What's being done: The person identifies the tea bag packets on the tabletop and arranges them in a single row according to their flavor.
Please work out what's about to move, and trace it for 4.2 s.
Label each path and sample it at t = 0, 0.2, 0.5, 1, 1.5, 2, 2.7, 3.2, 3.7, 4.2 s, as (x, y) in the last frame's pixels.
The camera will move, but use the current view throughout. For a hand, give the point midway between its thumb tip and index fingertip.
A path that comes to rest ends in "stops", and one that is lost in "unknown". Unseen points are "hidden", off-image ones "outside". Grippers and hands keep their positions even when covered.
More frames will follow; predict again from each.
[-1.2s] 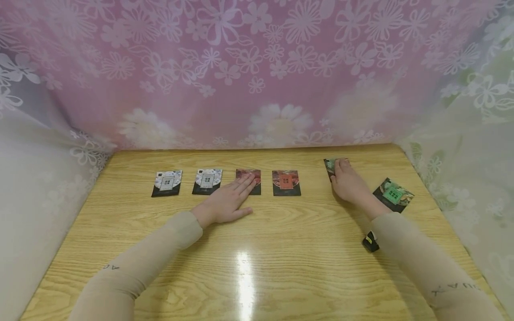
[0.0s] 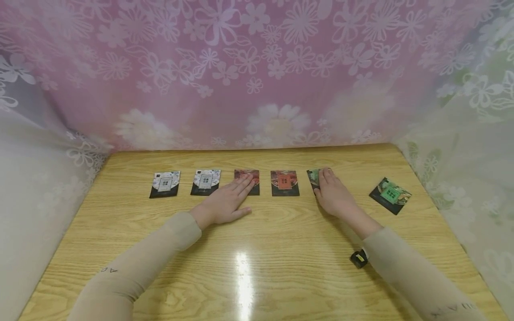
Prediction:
green and black tea bag packet: (390, 195) (390, 195) (390, 195) (390, 195) (390, 195) (390, 195) (391, 195) (388, 193) (381, 188) hidden
right hand: (322, 179) (322, 178) (321, 180) (320, 181) (323, 178) (356, 179) (389, 192) (388, 191) (381, 188) unknown

